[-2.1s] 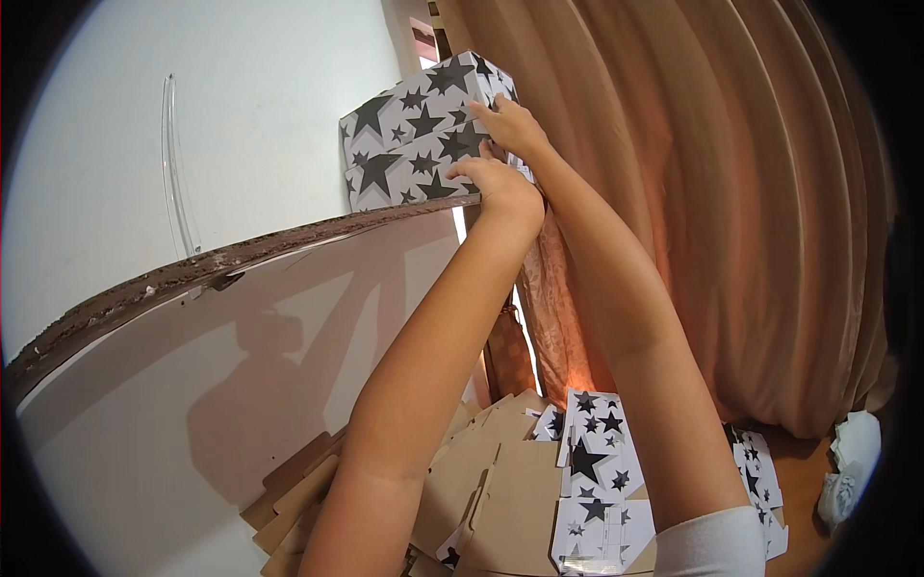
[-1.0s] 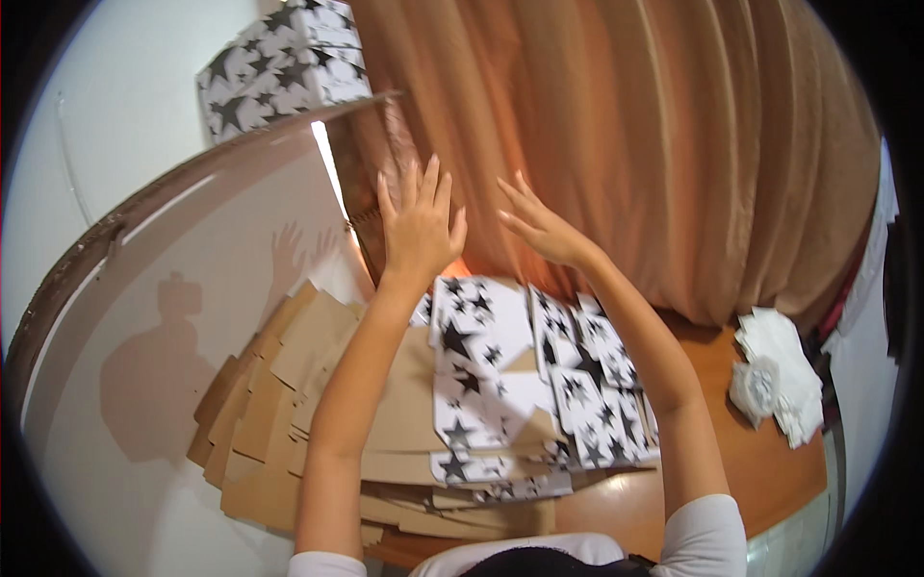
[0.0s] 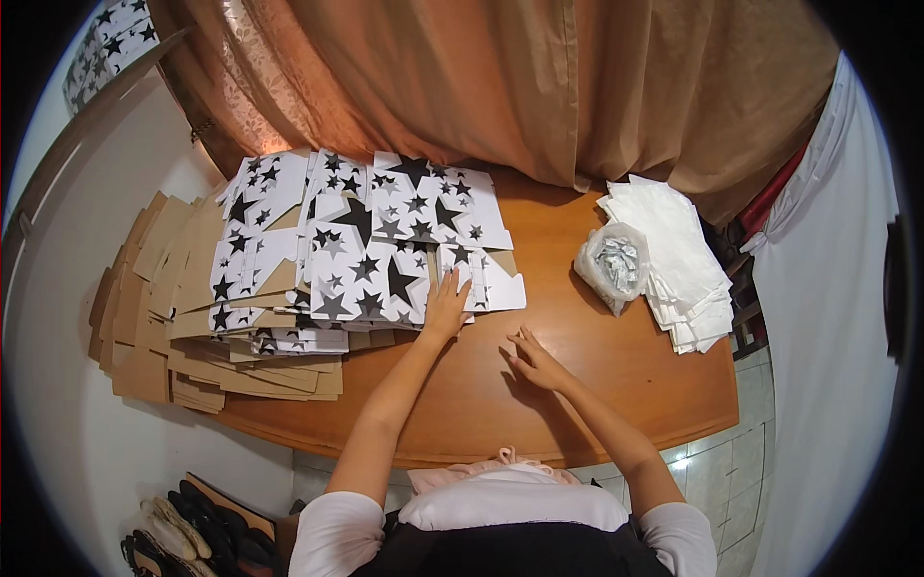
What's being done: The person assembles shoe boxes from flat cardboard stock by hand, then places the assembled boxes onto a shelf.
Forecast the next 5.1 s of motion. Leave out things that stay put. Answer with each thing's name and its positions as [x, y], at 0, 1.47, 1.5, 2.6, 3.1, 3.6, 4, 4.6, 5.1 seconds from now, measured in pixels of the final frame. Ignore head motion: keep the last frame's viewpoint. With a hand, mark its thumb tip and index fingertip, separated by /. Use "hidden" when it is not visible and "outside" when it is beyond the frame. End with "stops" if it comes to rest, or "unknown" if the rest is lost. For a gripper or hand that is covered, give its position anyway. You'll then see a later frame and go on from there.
star-patterned foldable cardboard shoe box: [445, 228] [505, 323] [506, 321] [540, 342] [548, 343] [548, 344] [552, 339] [553, 333] [549, 342]
left hand: [468, 317]/[469, 281] [442, 326]/[407, 298] [450, 333]/[413, 300] [455, 357]/[450, 330] [468, 365]/[460, 331] [453, 358]/[449, 343] [463, 356]/[456, 348] [487, 384]/[468, 380] [459, 347]/[455, 370]
right hand: [513, 362]/[509, 337] [571, 353]/[582, 323] [574, 350]/[585, 321] [605, 384]/[618, 353] [612, 381]/[627, 350] [619, 384]/[634, 355] [616, 382]/[637, 350] [604, 388]/[623, 364] [617, 369]/[626, 359]

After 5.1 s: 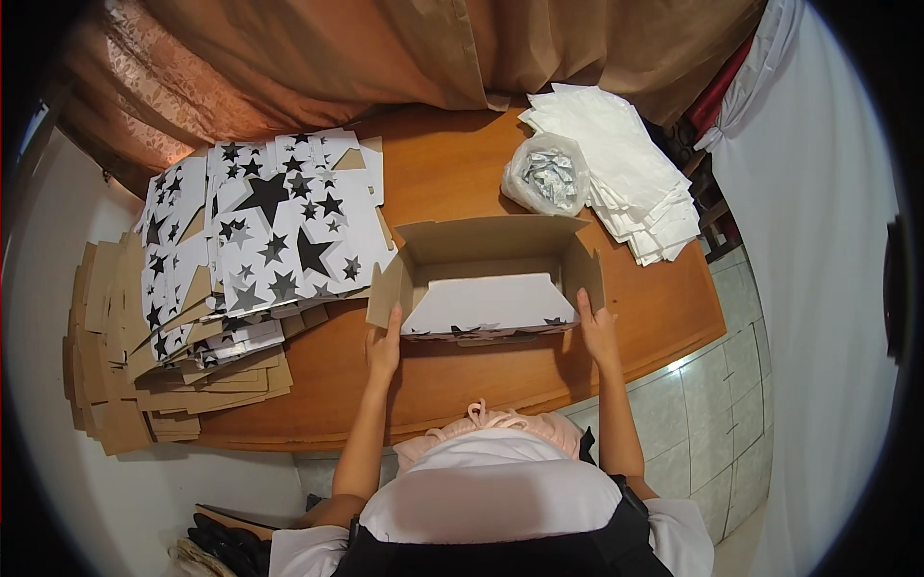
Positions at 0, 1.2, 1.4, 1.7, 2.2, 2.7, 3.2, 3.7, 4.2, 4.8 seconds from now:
star-patterned foldable cardboard shoe box: [488, 281] [490, 294] [489, 294] [494, 294] [491, 295] [492, 302] [494, 302] [492, 300] [494, 299] [500, 295]
left hand: [395, 307]/[400, 331] [416, 339]/[411, 326] [418, 341]/[400, 328] [425, 341]/[409, 320] [424, 342]/[373, 316] [425, 341]/[367, 317] [432, 347]/[421, 331] [432, 348]/[436, 312] [437, 344]/[441, 311] [542, 347]/[522, 276]
right hand: [574, 296]/[584, 283] [573, 324]/[578, 288] [575, 324]/[579, 288] [581, 302]/[618, 251] [571, 243]/[586, 204] [567, 280]/[567, 272] [565, 283]/[563, 272] [560, 286]/[558, 274] [571, 293]/[565, 278] [566, 338]/[617, 307]

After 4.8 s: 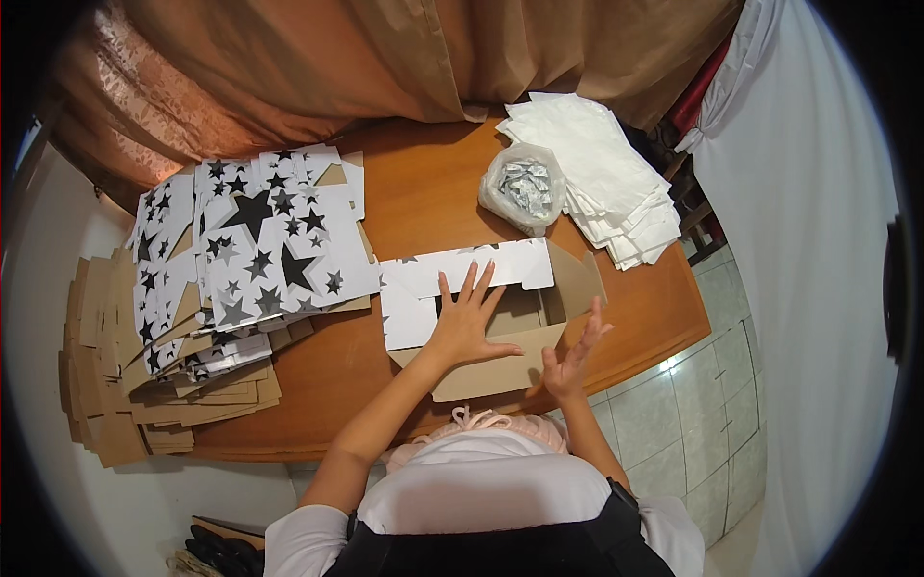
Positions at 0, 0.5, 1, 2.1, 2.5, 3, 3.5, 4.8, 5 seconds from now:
left hand: [520, 355]/[499, 286] [514, 353]/[498, 286] [513, 354]/[497, 289] [417, 361]/[384, 329] [412, 321]/[371, 311] [414, 323]/[359, 316] [415, 324]/[360, 315] [489, 310]/[480, 276] [493, 311]/[490, 269]
right hand: [543, 346]/[592, 313] [502, 362]/[515, 321] [494, 357]/[501, 311] [540, 349]/[548, 324] [529, 306]/[566, 280] [529, 306]/[574, 276] [531, 306]/[573, 275] [537, 306]/[566, 279] [490, 307]/[507, 269]

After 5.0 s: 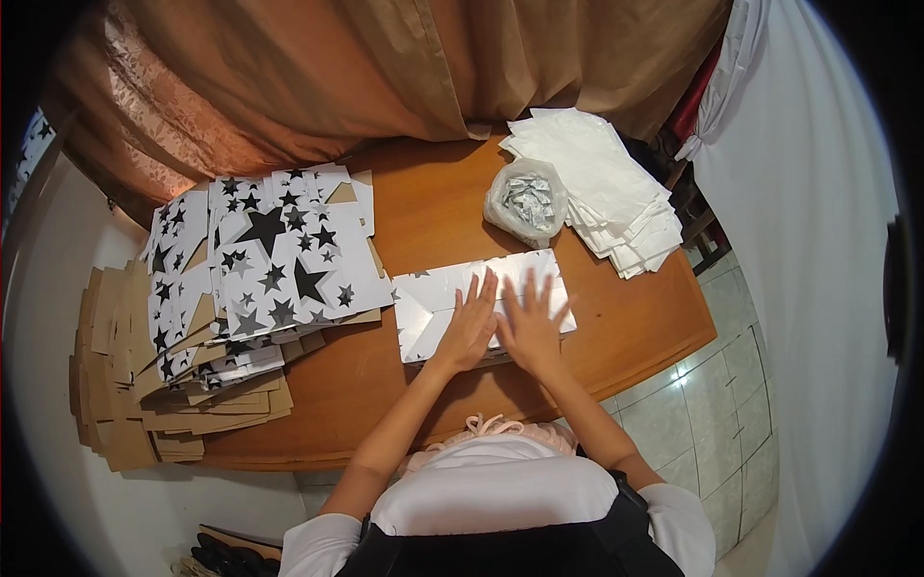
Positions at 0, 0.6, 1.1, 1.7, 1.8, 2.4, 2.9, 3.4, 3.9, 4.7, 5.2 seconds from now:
star-patterned foldable cardboard shoe box: [482, 306] [483, 305] [483, 304] [508, 235] [499, 252] [482, 302] [484, 302] [480, 303] [483, 302] [476, 296] [409, 265]
left hand: [498, 320]/[495, 279] [528, 344]/[510, 274] [538, 348]/[570, 296] [513, 304]/[448, 238] [451, 344]/[408, 265] [415, 298]/[410, 271] [407, 306]/[399, 279] [401, 310]/[391, 298] [410, 331]/[392, 311] [479, 360]/[483, 332] [585, 267]/[592, 244]
right hand: [496, 317]/[511, 280] [574, 279]/[591, 253] [585, 341]/[600, 321] [534, 327]/[596, 266] [533, 341]/[553, 281] [507, 389]/[495, 369] [564, 279]/[572, 255] [548, 288]/[552, 280] [559, 312]/[569, 290] [539, 359]/[537, 332] [609, 258]/[609, 242]

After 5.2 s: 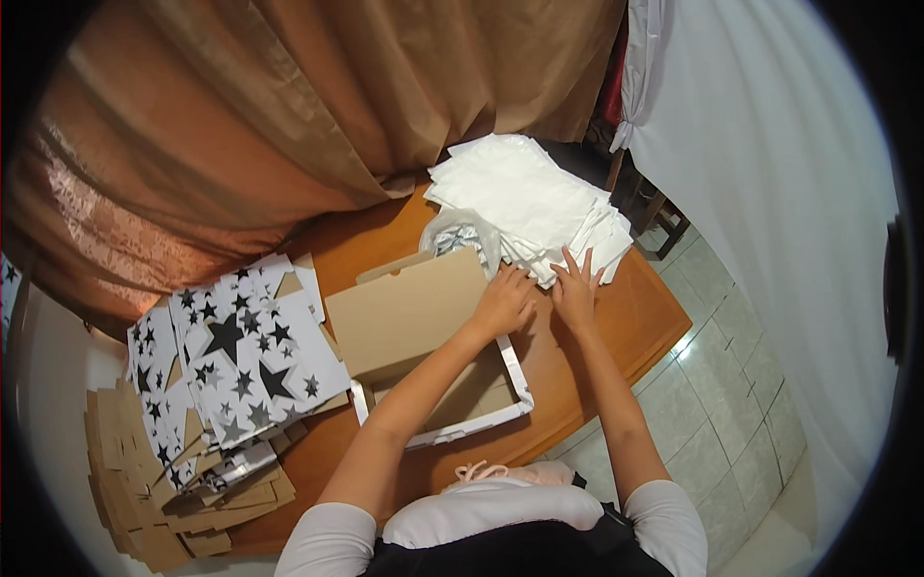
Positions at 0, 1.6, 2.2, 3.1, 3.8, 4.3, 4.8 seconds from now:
white tissue paper sheet: [517, 195] [441, 330] [438, 340] stops
left hand: [533, 302]/[534, 276] [414, 383]/[410, 355] [410, 365]/[397, 339] [444, 410]/[445, 375] [444, 419]/[451, 374] [431, 430]/[448, 374] [409, 413]/[419, 379]
right hand: [559, 282]/[555, 266] [514, 375]/[512, 354] [475, 346]/[472, 312] [471, 400]/[451, 382] [482, 397]/[460, 378] [494, 379]/[460, 369] [500, 373]/[462, 366]

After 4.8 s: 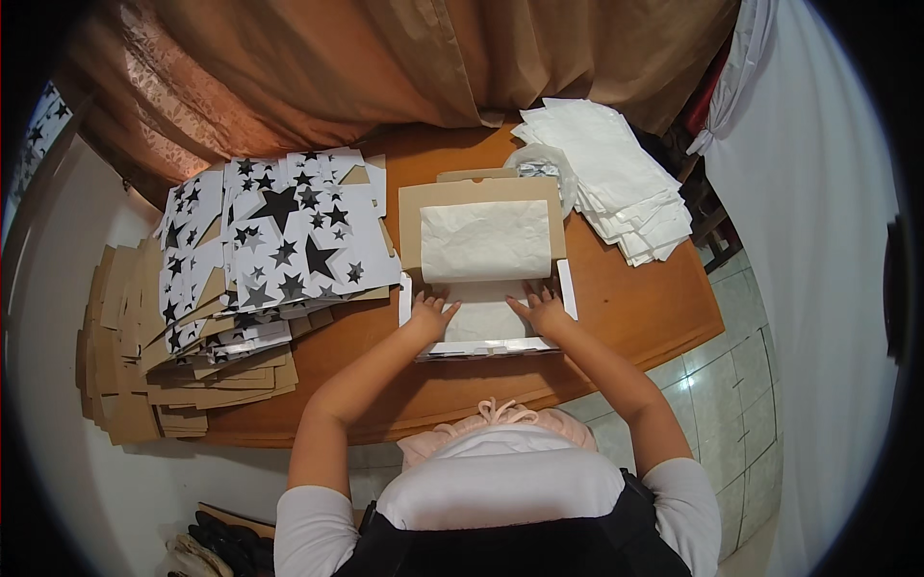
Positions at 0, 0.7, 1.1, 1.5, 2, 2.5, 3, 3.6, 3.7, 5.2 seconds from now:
star-patterned foldable cardboard shoe box: [485, 283] [484, 285] [481, 297] [479, 314] [484, 303] stops
white tissue paper sheet: [485, 274] [487, 272] [484, 283] [481, 299] [482, 287] stops
small silica gel packet: hidden hidden hidden hidden hidden hidden [530, 199] [524, 188] [527, 188] [453, 326]
left hand: [438, 333]/[457, 303] [460, 275]/[453, 242] [458, 290]/[448, 256] [454, 301]/[443, 270] [457, 283]/[444, 252] [537, 226]/[531, 214] [529, 207]/[527, 204] [522, 198]/[523, 191] [526, 199]/[523, 185] [409, 275]/[404, 266]
right hand: [540, 316]/[505, 299] [517, 273]/[524, 240] [515, 283]/[521, 251] [513, 291]/[517, 264] [518, 272]/[523, 243] [540, 220]/[544, 207] [535, 223]/[533, 209] [542, 203]/[541, 194] [542, 199]/[545, 192] [550, 263]/[558, 248]

